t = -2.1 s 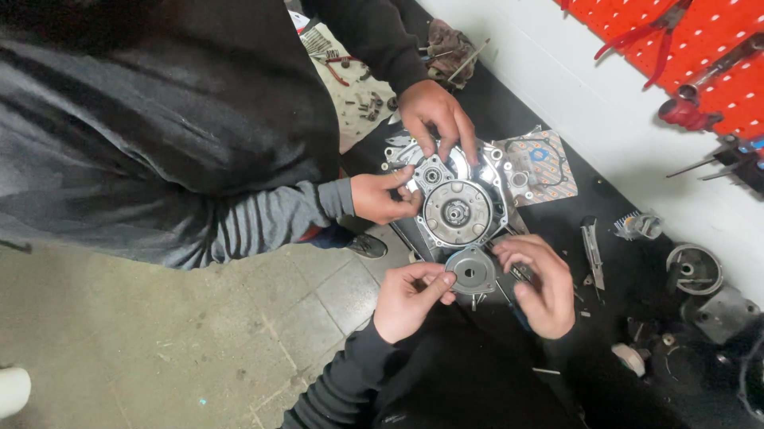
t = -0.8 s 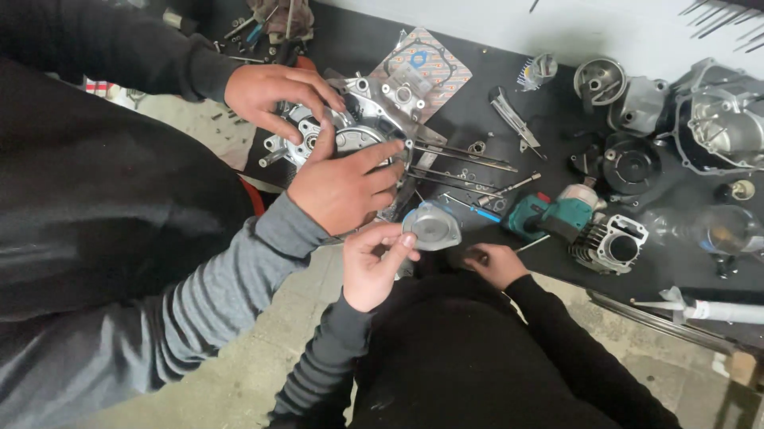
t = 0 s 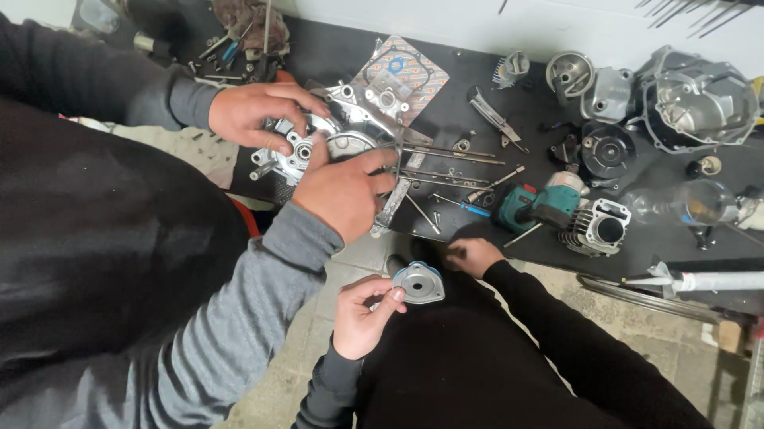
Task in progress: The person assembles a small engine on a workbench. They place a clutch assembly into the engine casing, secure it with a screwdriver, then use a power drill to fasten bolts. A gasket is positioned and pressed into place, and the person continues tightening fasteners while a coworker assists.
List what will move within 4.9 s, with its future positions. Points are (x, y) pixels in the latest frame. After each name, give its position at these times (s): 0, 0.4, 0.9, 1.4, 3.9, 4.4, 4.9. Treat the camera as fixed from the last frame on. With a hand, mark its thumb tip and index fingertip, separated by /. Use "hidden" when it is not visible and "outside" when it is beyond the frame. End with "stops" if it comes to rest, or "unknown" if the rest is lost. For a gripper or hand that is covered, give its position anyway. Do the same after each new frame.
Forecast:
small round metal cover with blue gasket: (418, 285) (425, 302) (407, 315) (374, 314) hidden hidden hidden
left hand: (401, 291)/(403, 288) (406, 305)/(409, 300) (385, 320)/(389, 316) (356, 322)/(361, 317) (249, 166)/(253, 132) (264, 154)/(276, 124) (274, 176)/(281, 134)
right hand: (449, 259)/(450, 249) (448, 278)/(452, 269) (444, 279)/(438, 266) (428, 275)/(426, 267) unknown

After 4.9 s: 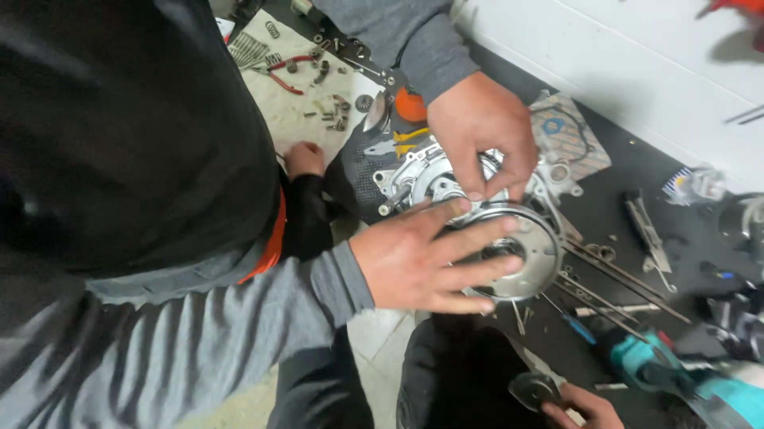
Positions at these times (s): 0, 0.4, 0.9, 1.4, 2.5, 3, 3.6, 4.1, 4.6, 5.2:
small round metal cover with blue gasket: hidden (540, 393) (540, 379) (568, 409) (560, 388) (560, 375) (551, 355) (544, 355) (568, 382) (561, 356)
left hand: (474, 301)/(521, 272) (450, 349)/(458, 338) (496, 393)/(504, 383) outside (535, 392)/(525, 386) (534, 382)/(523, 376) (526, 375)/(531, 377) (521, 377)/(520, 374) (535, 391)/(522, 381) (540, 372)/(531, 368)

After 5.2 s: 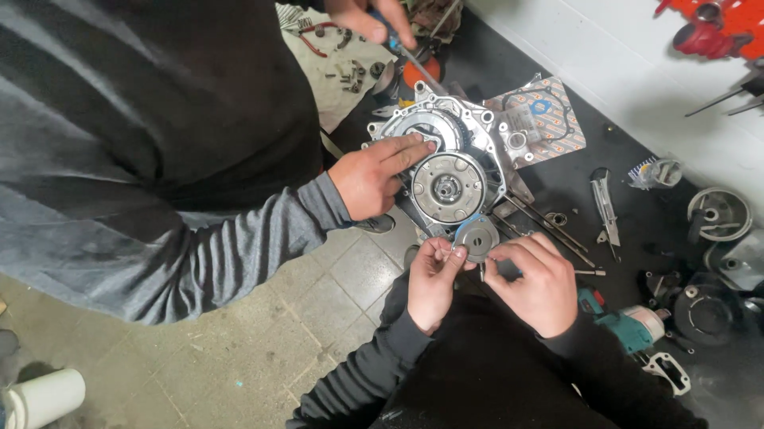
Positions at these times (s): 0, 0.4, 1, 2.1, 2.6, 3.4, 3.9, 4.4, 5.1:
small round metal cover with blue gasket: (476, 240) (479, 263) (479, 269) (419, 273) (393, 284) (376, 311) (376, 316) (382, 314) (403, 294)
left hand: (459, 249)/(455, 248) (459, 263)/(455, 259) (457, 263)/(457, 253) (406, 277)/(404, 254) (381, 284)/(383, 263) (371, 305)/(377, 283) (363, 316)/(368, 295) (366, 313)/(372, 292) (360, 312)/(376, 299)
right hand: (489, 261)/(496, 254) (530, 247)/(518, 244) (497, 261)/(491, 245) (478, 277)/(466, 267) (471, 316)/(465, 312) (383, 313)/(393, 306) (390, 314)/(402, 302) (405, 314)/(407, 302) (423, 296)/(422, 290)

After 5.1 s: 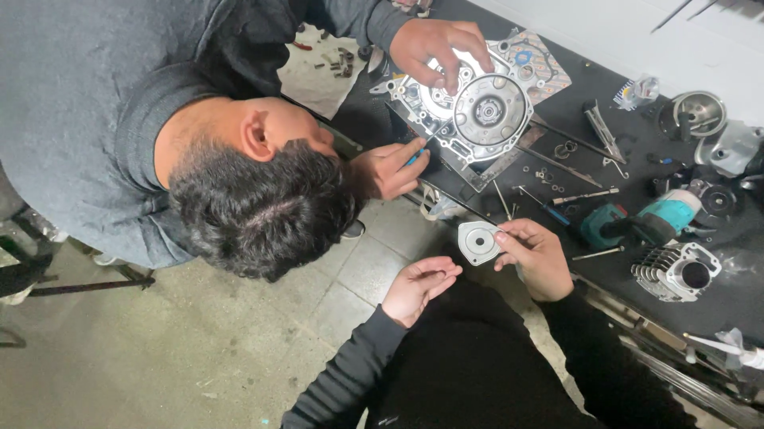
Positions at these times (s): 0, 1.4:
left hand: (440, 277)/(449, 262) (461, 269)/(456, 258)

